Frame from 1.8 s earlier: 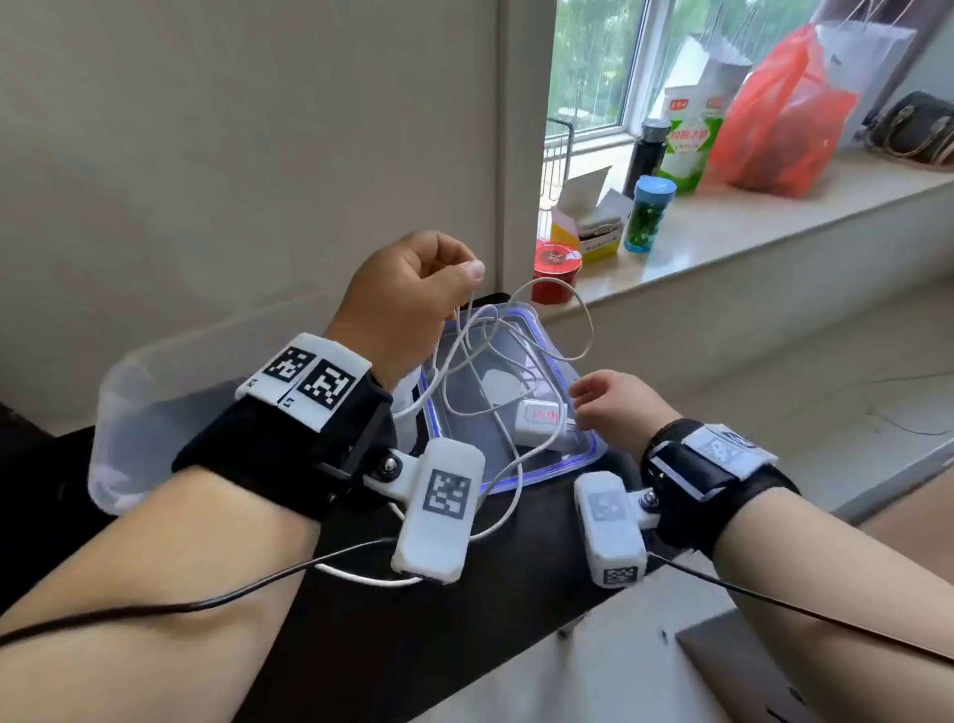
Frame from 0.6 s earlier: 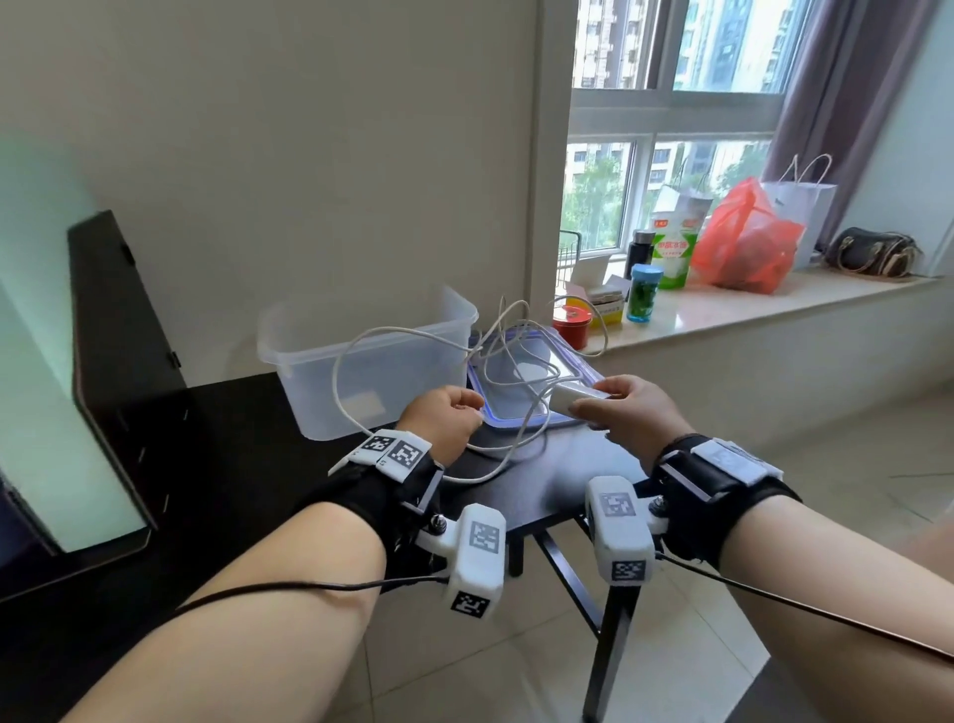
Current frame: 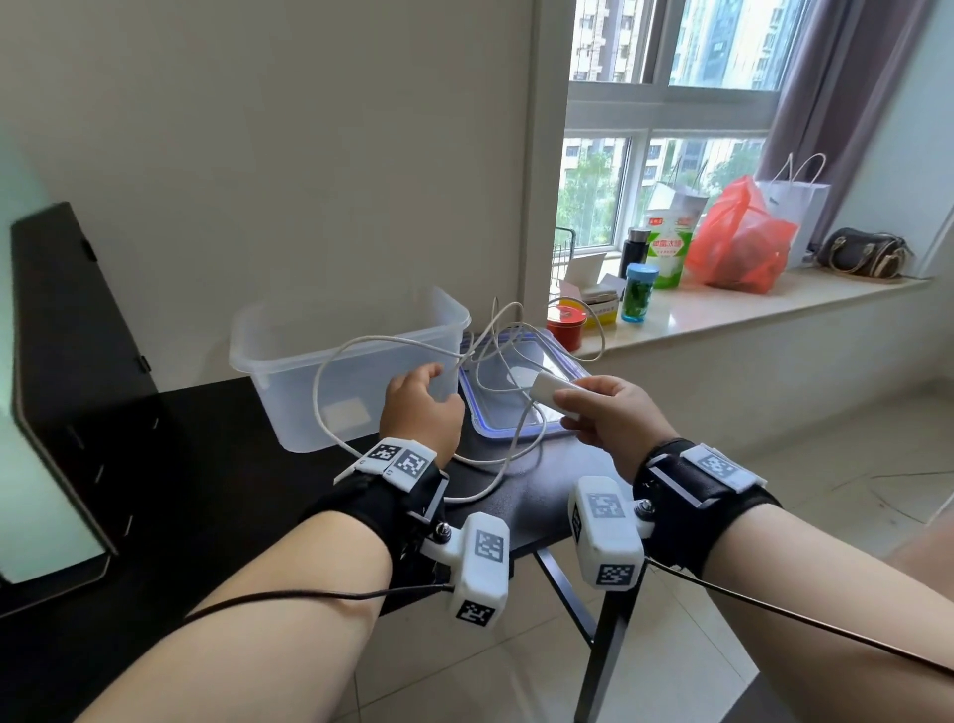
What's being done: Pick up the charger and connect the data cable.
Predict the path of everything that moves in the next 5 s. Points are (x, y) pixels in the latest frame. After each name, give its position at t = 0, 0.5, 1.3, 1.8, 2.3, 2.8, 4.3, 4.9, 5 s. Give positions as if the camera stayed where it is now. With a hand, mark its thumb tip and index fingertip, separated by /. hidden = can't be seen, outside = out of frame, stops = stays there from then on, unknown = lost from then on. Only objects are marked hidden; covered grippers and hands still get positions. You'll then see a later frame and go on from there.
white charger plug: (553, 392) (545, 384) (539, 293) (523, 314) (475, 399) (552, 374) (518, 389) (278, 267) (228, 256)
white data cable: (474, 388) (480, 360) (425, 393) (449, 410) (480, 407) (486, 425) (488, 433) (426, 426) (407, 421)
left hand: (451, 387)/(437, 361) (431, 318)/(439, 329) (394, 335)/(401, 333) (431, 376)/(424, 429) (461, 335)/(477, 357) (475, 360)/(496, 356) (478, 409)/(493, 343) (346, 323)/(335, 331) (308, 327)/(299, 319)
right hand: (551, 392)/(560, 388) (544, 385)/(551, 380) (565, 275)/(501, 291) (539, 295)/(496, 308) (477, 397)/(467, 380) (583, 399)/(554, 339) (512, 401)/(516, 345) (341, 500)/(305, 424) (287, 514)/(264, 488)

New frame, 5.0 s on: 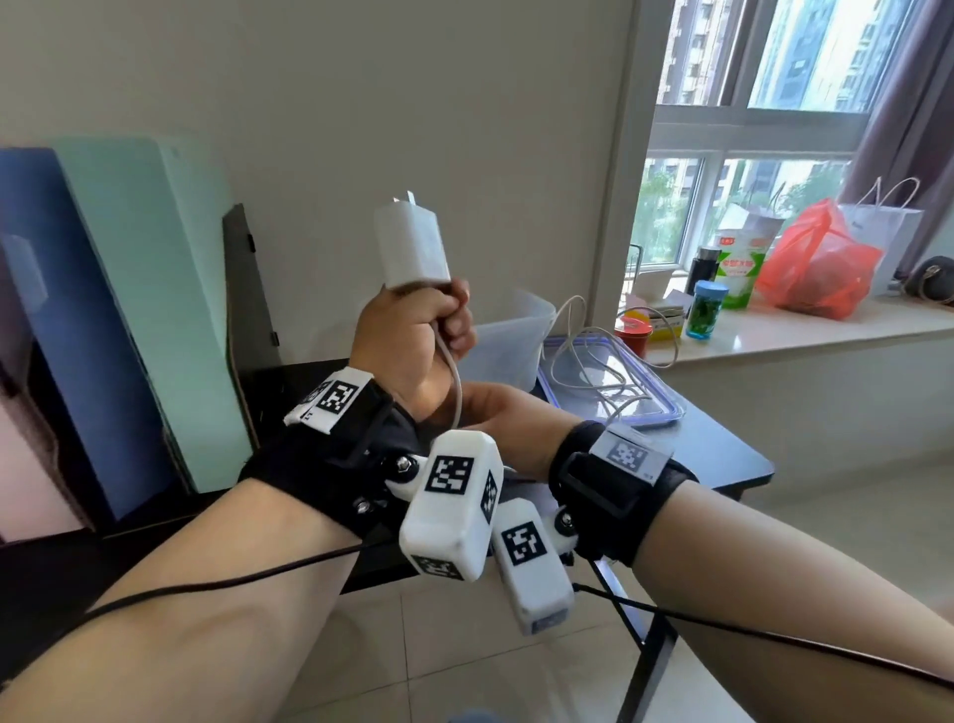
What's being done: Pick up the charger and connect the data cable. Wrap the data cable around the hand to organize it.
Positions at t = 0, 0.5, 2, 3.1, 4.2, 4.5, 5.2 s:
white charger plug: (411, 246) (244, 262) (299, 323) (364, 359) (313, 366) (362, 361) (396, 363)
white data cable: (529, 385) (501, 403) (477, 390) (454, 412) (450, 429) (438, 426) (439, 430)
left hand: (457, 304)/(457, 296) (296, 250)/(324, 285) (371, 355)/(359, 364) (433, 396)/(435, 409) (400, 354)/(384, 396) (458, 411)/(439, 386) (461, 412)/(465, 407)
right hand: (427, 450)/(411, 428) (417, 469)/(419, 461) (482, 396)/(489, 383) (433, 391)/(434, 386) (480, 420)/(486, 415) (457, 414)/(482, 415) (466, 405)/(469, 409)

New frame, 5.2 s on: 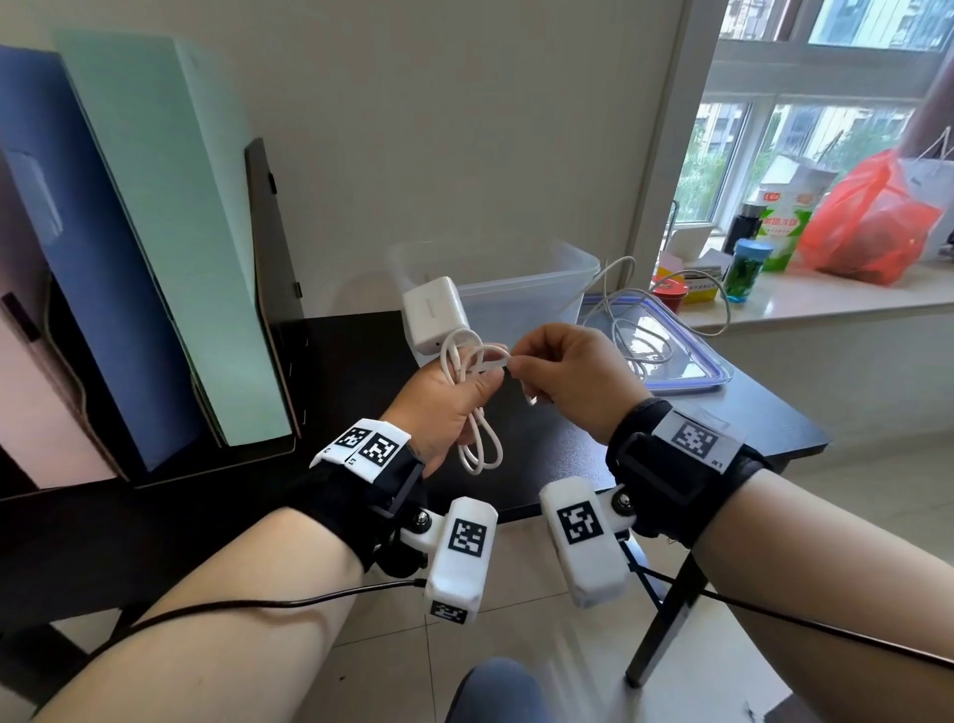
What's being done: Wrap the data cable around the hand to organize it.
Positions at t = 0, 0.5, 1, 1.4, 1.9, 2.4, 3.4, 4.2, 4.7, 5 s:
white charger plug: (435, 315) (459, 328) (431, 309) (384, 308) (396, 337) (465, 339) (445, 330) (405, 344) (446, 342) (452, 343)
white data cable: (480, 388) (484, 399) (479, 379) (450, 380) (452, 391) (480, 406) (481, 399) (459, 386) (483, 394) (491, 396)
left hand: (504, 369)/(508, 364) (515, 393)/(523, 401) (489, 343)/(494, 386) (464, 328)/(440, 350) (490, 369)/(451, 381) (515, 396)/(504, 401) (508, 372)/(508, 396) (480, 356)/(463, 378) (522, 392)/(517, 392) (539, 398)/(533, 397)
right hand: (509, 362)/(513, 366) (491, 361)/(502, 346) (534, 419)/(504, 392) (567, 425)/(547, 420) (535, 375)/(538, 375) (499, 362)/(509, 351) (542, 369)/(529, 351) (565, 365)/(560, 361) (533, 348)/(529, 348) (513, 341)/(523, 345)

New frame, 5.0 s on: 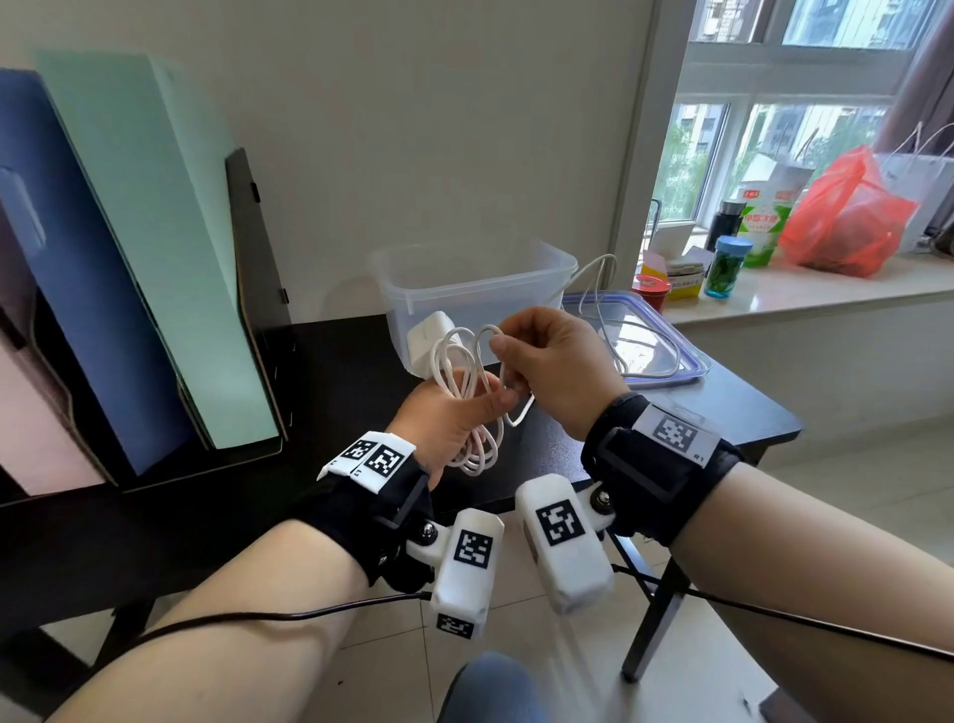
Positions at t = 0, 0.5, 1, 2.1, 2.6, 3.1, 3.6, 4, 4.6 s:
white charger plug: (431, 341) (421, 362) (400, 356) (426, 386) (430, 383) (427, 393) (396, 399) (384, 396) (383, 397)
white data cable: (470, 392) (459, 393) (443, 379) (459, 409) (453, 410) (454, 418) (435, 410) (422, 408) (426, 409)
left hand: (516, 392)/(510, 391) (481, 395)/(484, 393) (460, 362)/(455, 380) (492, 405)/(497, 404) (482, 392)/(488, 414) (498, 417)/(492, 422) (454, 395)/(470, 416) (440, 387)/(431, 409) (460, 373)/(439, 410)
right hand: (489, 338)/(498, 341) (536, 380)/(513, 359) (545, 439)/(515, 429) (503, 380)/(508, 379) (506, 383)/(512, 383) (469, 370)/(478, 368) (487, 431)/(488, 432) (560, 431)/(542, 438) (507, 381)/(532, 381)

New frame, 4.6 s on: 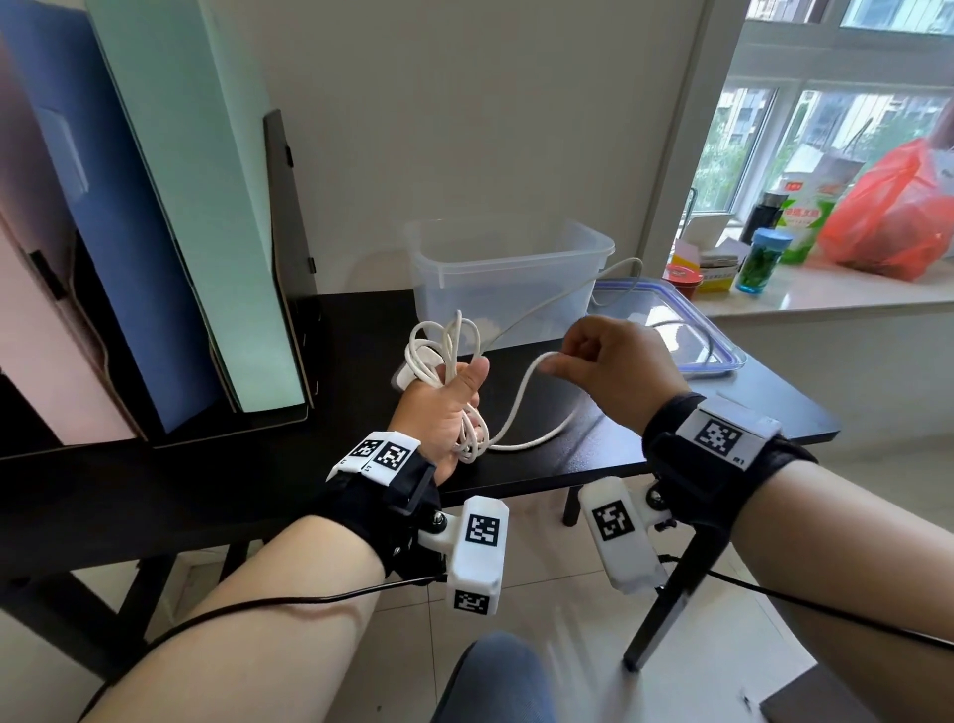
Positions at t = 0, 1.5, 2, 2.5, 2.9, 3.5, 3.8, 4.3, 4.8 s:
white charger plug: (413, 370) (454, 366) (411, 340) (405, 341) (439, 339) (479, 341) (455, 342) (482, 352) hidden
white data cable: (455, 385) (489, 381) (461, 344) (451, 339) (484, 354) (521, 362) (498, 354) (529, 375) (524, 355)
left hand: (493, 350)/(468, 386) (522, 385)/(522, 379) (489, 325)/(491, 336) (470, 315)/(470, 332) (527, 331)/(503, 349) (546, 376)/(551, 363) (529, 375)/(522, 357) (542, 400)/(557, 380) (559, 357)/(563, 348)
right hand: (539, 361)/(565, 362) (518, 323)/(530, 327) (524, 426)/(535, 404) (589, 404)/(586, 404) (577, 345)/(597, 356) (552, 356)/(570, 340) (564, 372)/(573, 373) (564, 324)/(579, 331) (579, 372)/(551, 350)

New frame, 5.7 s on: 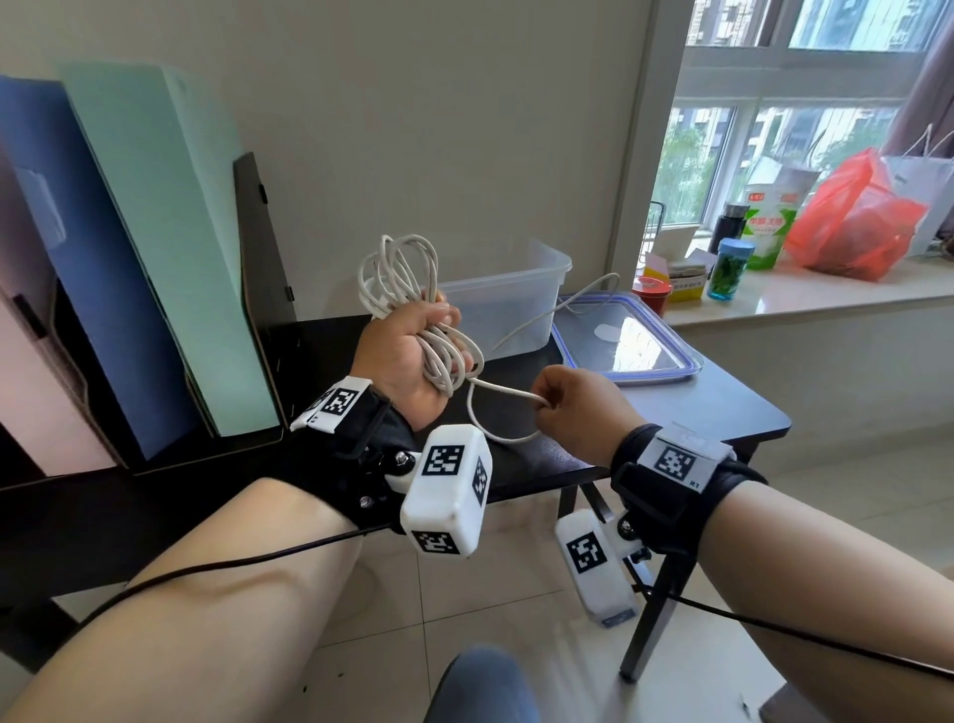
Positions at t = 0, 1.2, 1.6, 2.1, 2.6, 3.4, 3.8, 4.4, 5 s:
white charger plug: hidden (429, 379) (420, 380) (430, 378) (405, 377) (384, 369) (386, 369) (381, 387) (435, 379)
white data cable: (422, 316) (480, 388) (468, 386) (481, 386) (451, 368) (431, 347) (434, 346) (439, 368) (493, 385)
left hand: (444, 312)/(441, 308) (525, 399)/(527, 378) (490, 398)/(490, 386) (520, 393)/(529, 384) (481, 357)/(475, 367) (454, 329)/(445, 345) (457, 328)/(447, 344) (471, 358)/(461, 375) (533, 402)/(525, 392)
right hand: (543, 409)/(535, 411) (508, 340)/(512, 362) (538, 347)/(540, 354) (507, 350)/(513, 362) (532, 406)/(505, 393) (537, 379)/(538, 378) (543, 385)/(587, 385) (553, 392)/(571, 398) (526, 375)/(550, 379)

